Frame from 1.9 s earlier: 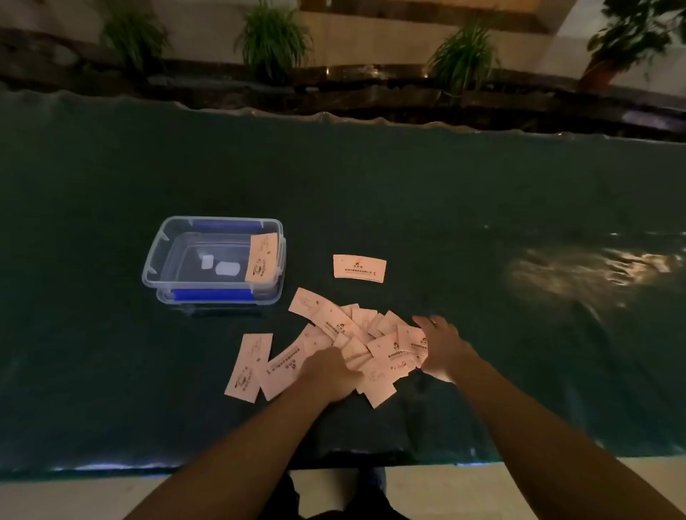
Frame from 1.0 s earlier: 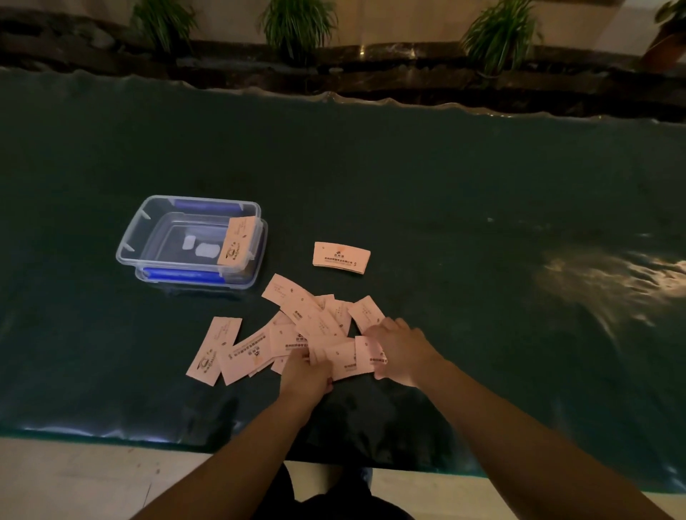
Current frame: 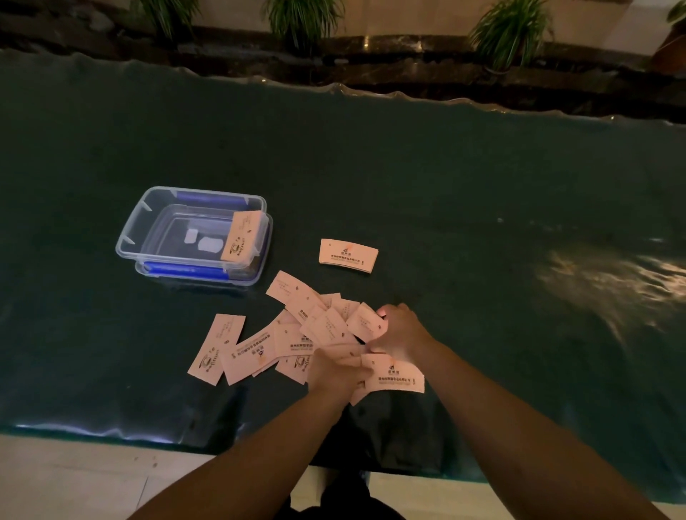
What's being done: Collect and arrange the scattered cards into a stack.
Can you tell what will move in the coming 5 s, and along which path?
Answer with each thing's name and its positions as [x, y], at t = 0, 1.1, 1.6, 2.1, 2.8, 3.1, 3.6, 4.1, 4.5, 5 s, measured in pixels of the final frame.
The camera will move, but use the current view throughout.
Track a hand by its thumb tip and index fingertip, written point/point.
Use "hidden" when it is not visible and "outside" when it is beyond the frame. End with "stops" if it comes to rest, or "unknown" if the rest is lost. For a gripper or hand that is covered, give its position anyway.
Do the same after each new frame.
bunch of pink cards: [367, 362] [375, 364] [362, 349] [338, 331] [343, 356] [377, 356] [362, 329] [353, 334] [340, 341] [312, 349]
left hand: [373, 369]/[342, 357] [359, 375]/[354, 345] [331, 339]/[310, 323] [296, 321]/[291, 293] [317, 360]/[309, 328] [318, 360]/[306, 337] [337, 343]/[320, 319] [350, 350]/[335, 324] [308, 351]/[290, 347] [287, 353]/[280, 339]
right hand: [365, 349]/[377, 313] [392, 336]/[379, 328] [357, 358]/[364, 341] [333, 331]/[340, 314] [334, 376]/[349, 352] [368, 352]/[372, 344] [354, 320]/[360, 315] [344, 328]/[359, 327] [333, 344]/[333, 330] [306, 362]/[305, 319]

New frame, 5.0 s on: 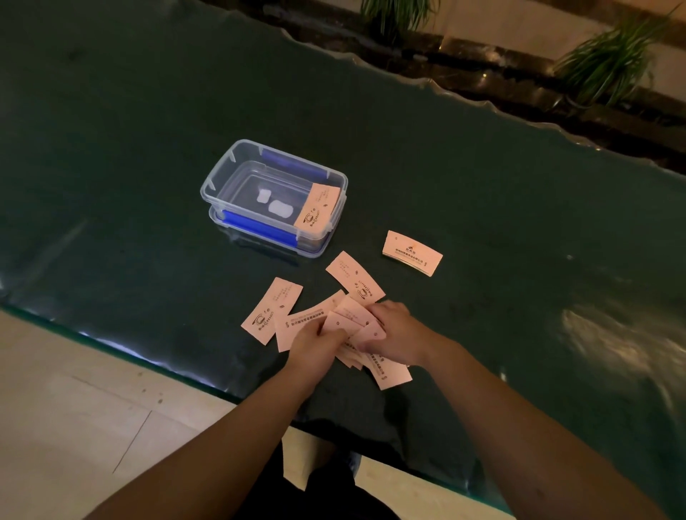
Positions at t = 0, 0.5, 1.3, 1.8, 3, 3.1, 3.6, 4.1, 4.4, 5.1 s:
bunch of pink cards: [364, 335] [377, 347] [382, 334] [383, 340] [380, 330] [381, 326] [378, 303] [364, 299] [362, 296] [344, 298]
single pink card: [271, 310] [271, 310] [271, 310] [271, 310] [271, 310] [271, 310] [263, 313] [301, 319] [324, 306] hidden
left hand: [343, 333]/[334, 317] [347, 332]/[338, 318] [374, 333]/[373, 321] [366, 341]/[377, 321] [368, 318]/[378, 330] [368, 315]/[384, 326] [316, 308]/[294, 275] [308, 310]/[290, 304] [318, 292]/[317, 297] [329, 265]/[323, 286]
right hand: [358, 346]/[360, 304] [369, 347]/[382, 319] [386, 324]/[390, 321] [381, 331]/[398, 325] [382, 319]/[381, 312] [382, 314]/[383, 308] [369, 296]/[381, 282] [356, 292]/[367, 279] [357, 289]/[361, 280] [336, 281]/[350, 278]

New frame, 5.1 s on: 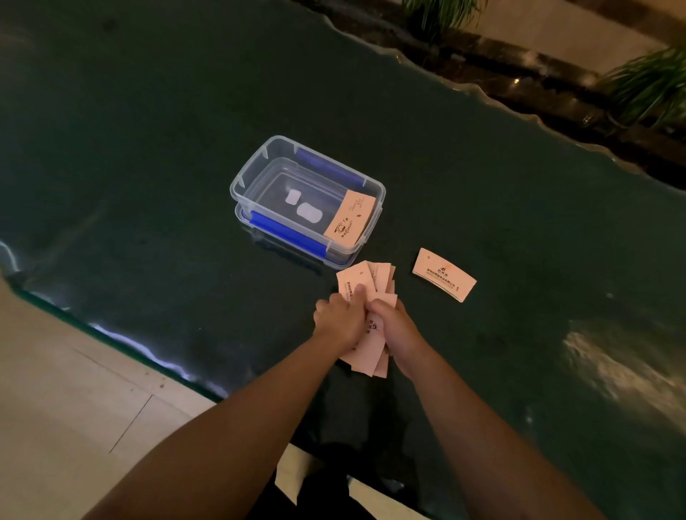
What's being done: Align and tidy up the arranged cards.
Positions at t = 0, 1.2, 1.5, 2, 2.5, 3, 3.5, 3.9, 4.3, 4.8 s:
bunch of pink cards: [369, 317] [365, 298] [387, 307] [433, 283] [456, 270] [451, 273] [451, 275] [449, 279] [442, 283] [445, 270]
left hand: [358, 282]/[347, 301] [373, 285]/[363, 261] [399, 301]/[393, 275] [436, 283]/[431, 268] [465, 276]/[448, 269] [453, 262]/[381, 242] [455, 256]/[414, 252] [449, 262]/[414, 257] [451, 269]/[414, 254] [466, 275]/[437, 261]
right hand: [364, 300]/[376, 295] [365, 291]/[376, 273] [389, 309]/[403, 279] [470, 299]/[471, 297] [475, 279]/[495, 279] [470, 273]/[483, 277] [465, 267]/[480, 270] [459, 269]/[468, 274] [455, 280]/[455, 286] [457, 284]/[444, 281]

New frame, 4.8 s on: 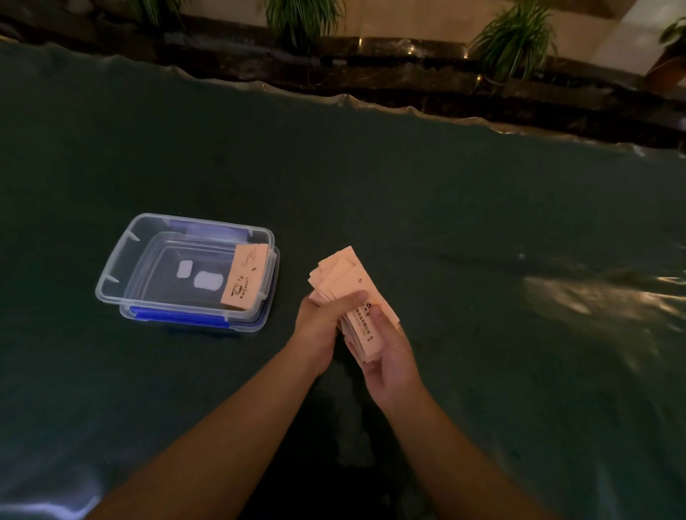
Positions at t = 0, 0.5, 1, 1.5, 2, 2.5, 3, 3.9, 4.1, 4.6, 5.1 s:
bunch of pink cards: [353, 300] [336, 333] [328, 335] [316, 343] [318, 343] [314, 345] [319, 344] [319, 347] [318, 346] [322, 346] [322, 363]
left hand: [369, 304]/[346, 291] [342, 349]/[335, 296] [323, 379]/[315, 307] [316, 385]/[308, 306] [331, 380]/[315, 309] [333, 384]/[322, 311] [331, 382]/[319, 314] [319, 388]/[319, 326] [316, 383]/[314, 324] [310, 380]/[302, 316] [304, 398]/[300, 330]
right hand: [365, 313]/[360, 308] [346, 364]/[347, 312] [315, 370]/[332, 316] [326, 386]/[330, 318] [310, 386]/[331, 306] [296, 382]/[306, 310] [318, 391]/[341, 311] [312, 383]/[325, 325] [317, 386]/[331, 328] [329, 388]/[345, 334] [332, 400]/[358, 327]

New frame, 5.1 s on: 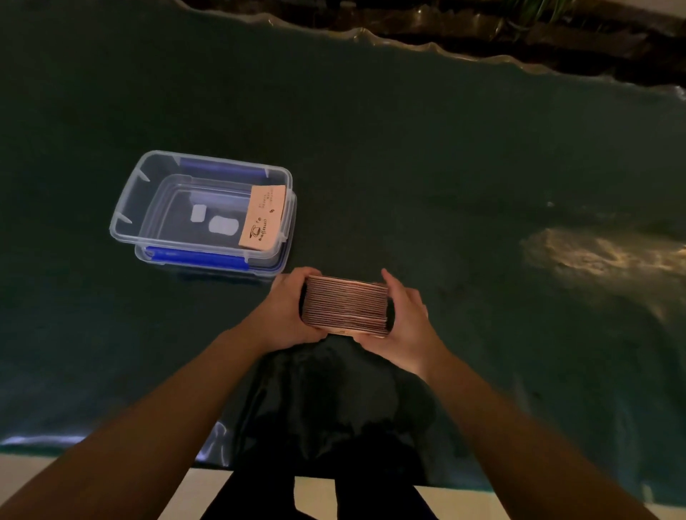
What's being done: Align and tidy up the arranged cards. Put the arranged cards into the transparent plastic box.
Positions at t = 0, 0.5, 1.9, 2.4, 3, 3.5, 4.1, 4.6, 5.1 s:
bunch of pink cards: [345, 306] [345, 305] [345, 304] [339, 288] [260, 208] [168, 154] [204, 204] [208, 209] [168, 207]
left hand: [329, 339]/[322, 274] [328, 342]/[317, 267] [329, 330]/[320, 277] [313, 314]/[313, 263] [256, 218]/[255, 191] [166, 146]/[180, 148] [209, 188]/[213, 193] [214, 193]/[210, 198] [193, 172]/[187, 148]
right hand: [358, 340]/[381, 272] [362, 341]/[380, 268] [360, 337]/[372, 287] [350, 332]/[359, 282] [258, 230]/[279, 220] [182, 147]/[192, 155] [214, 190]/[217, 205] [213, 203]/[219, 211] [217, 197]/[216, 195]

